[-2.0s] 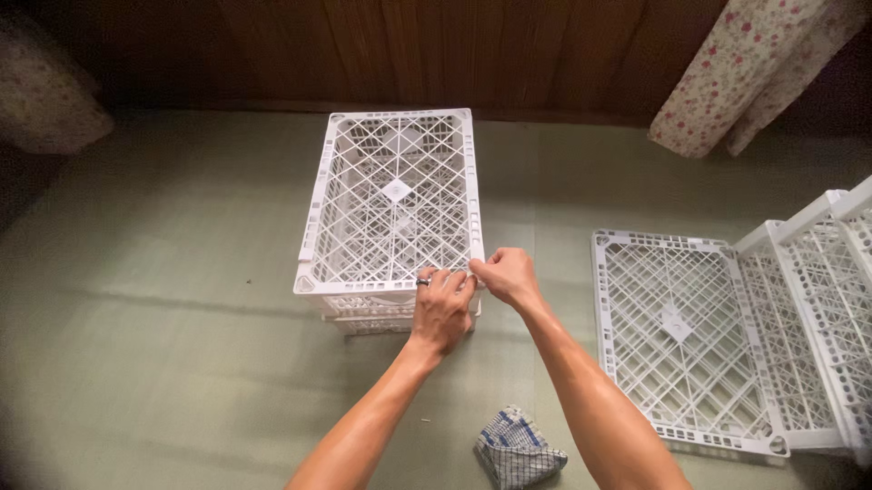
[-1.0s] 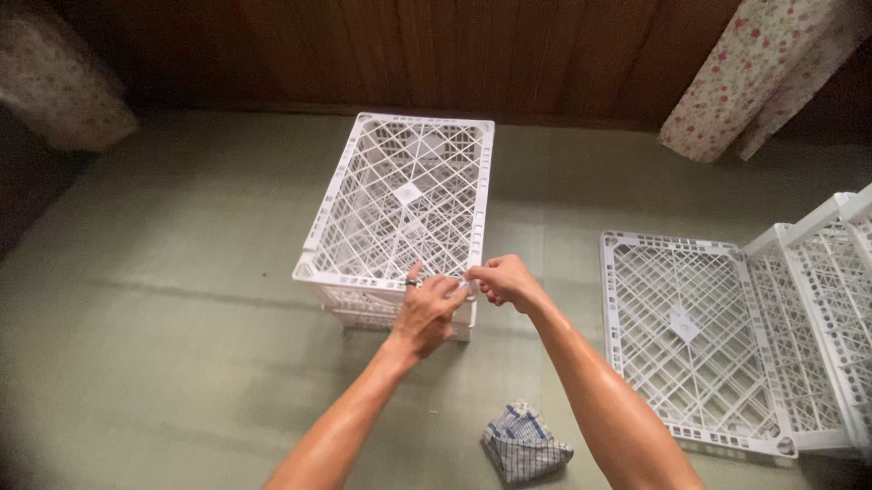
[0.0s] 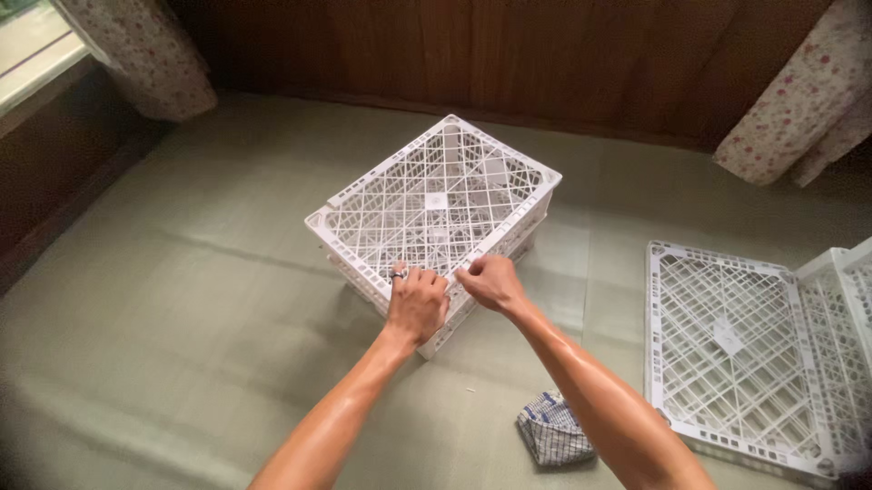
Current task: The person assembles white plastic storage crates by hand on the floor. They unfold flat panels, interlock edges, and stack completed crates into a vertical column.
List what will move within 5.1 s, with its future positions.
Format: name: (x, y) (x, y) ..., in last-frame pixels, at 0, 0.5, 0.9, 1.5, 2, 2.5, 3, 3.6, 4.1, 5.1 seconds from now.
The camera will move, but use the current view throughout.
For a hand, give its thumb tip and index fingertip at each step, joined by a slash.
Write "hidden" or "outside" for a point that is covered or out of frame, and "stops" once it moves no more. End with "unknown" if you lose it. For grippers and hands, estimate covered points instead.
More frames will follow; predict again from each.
white plastic lattice crate: (433, 237) (435, 235) (460, 231) (469, 229) (471, 231) (470, 231) (470, 231) (473, 232) (471, 232) (466, 235)
white lattice crate panel: (436, 201) (437, 199) (459, 198) (466, 196) (468, 199) (466, 196) (466, 195) (470, 198) (466, 203) (464, 204)
left hand: (447, 301)/(442, 290) (437, 302)/(440, 297) (432, 297)/(439, 291) (430, 298)/(431, 291) (430, 291)/(434, 286) (400, 303)/(398, 294) (400, 298)/(398, 294) (397, 303)/(410, 285) (457, 286)/(457, 268) (435, 273)/(447, 273)
right hand: (459, 274)/(470, 281) (467, 276)/(463, 259) (471, 281)/(471, 266) (465, 279)/(450, 272) (461, 277)/(448, 274) (455, 282)/(449, 273) (464, 269)/(457, 257) (510, 265)/(493, 253) (497, 271)/(481, 260) (532, 262)/(512, 253)

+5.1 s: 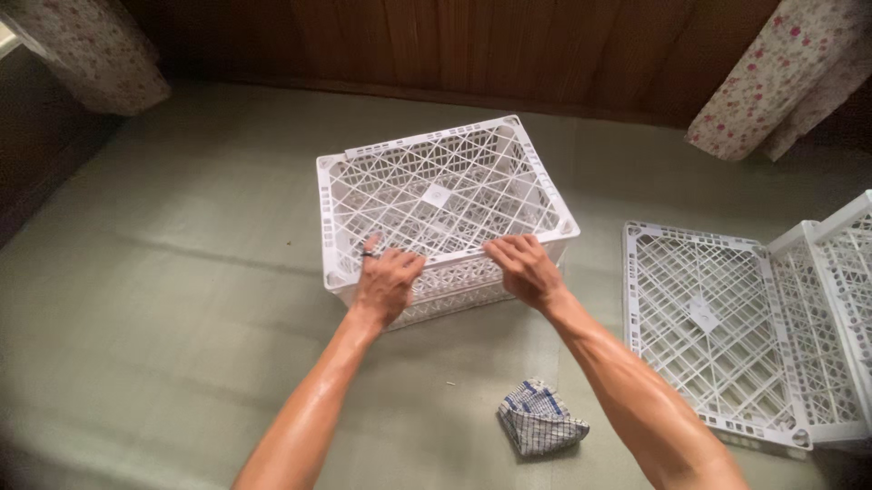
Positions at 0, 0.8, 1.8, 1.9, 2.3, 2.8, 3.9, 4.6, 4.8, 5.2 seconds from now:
white plastic lattice crate: (440, 227) (431, 231) (425, 232) (426, 233) (430, 232) (434, 234) (409, 233) stops
white lattice crate panel: (436, 196) (430, 200) (425, 197) (424, 198) (428, 197) (433, 201) (409, 198) stops
left hand: (410, 267)/(423, 267) (431, 279)/(434, 255) (445, 267)/(464, 256) (445, 266)/(463, 259) (475, 276)/(482, 253) (491, 268)/(507, 259) (487, 283)/(494, 263) (476, 294)/(508, 270) stops
right hand: (507, 252)/(487, 244) (508, 270)/(497, 257) (510, 270)/(506, 252) (514, 268)/(512, 252) (532, 269)/(528, 252) (543, 272)/(543, 251) (511, 289)/(497, 271) (514, 250)/(518, 259) stops

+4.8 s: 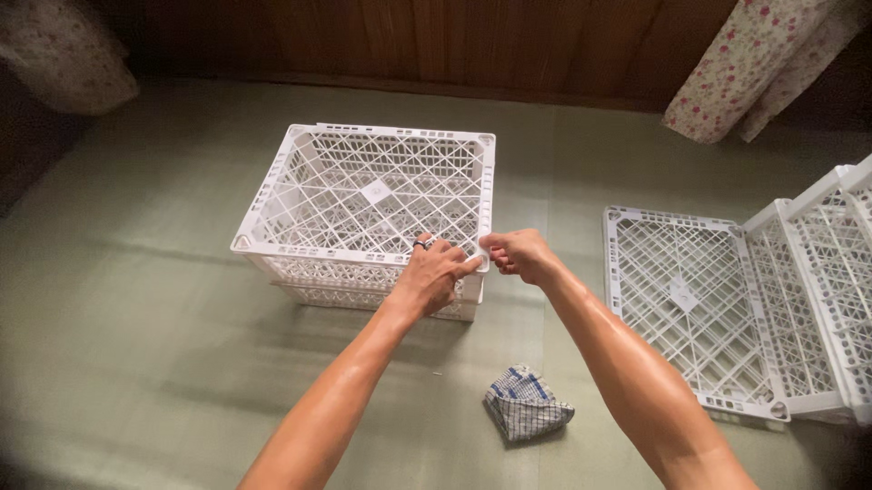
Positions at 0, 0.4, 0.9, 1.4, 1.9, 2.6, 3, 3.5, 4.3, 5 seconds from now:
white plastic lattice crate: (376, 226) (377, 224) (378, 225) (377, 225) (378, 221) (375, 222) (375, 224) (374, 225) (375, 225) (363, 238)
left hand: (448, 282)/(479, 261) (451, 287)/(479, 258) (456, 279)/(479, 260) (456, 282)/(481, 269) (457, 278)/(480, 264) (460, 282)/(476, 270) (462, 283)/(477, 269) (463, 288)/(478, 273) (462, 287)/(483, 263) (345, 256)/(298, 262)
right hand: (482, 241)/(487, 248) (485, 235)/(490, 244) (486, 229)/(494, 236) (486, 217)/(486, 223) (486, 198)/(497, 207) (482, 167)/(494, 182) (484, 166)/(497, 179) (486, 162)/(499, 164) (490, 173)/(494, 176) (467, 199)/(466, 190)

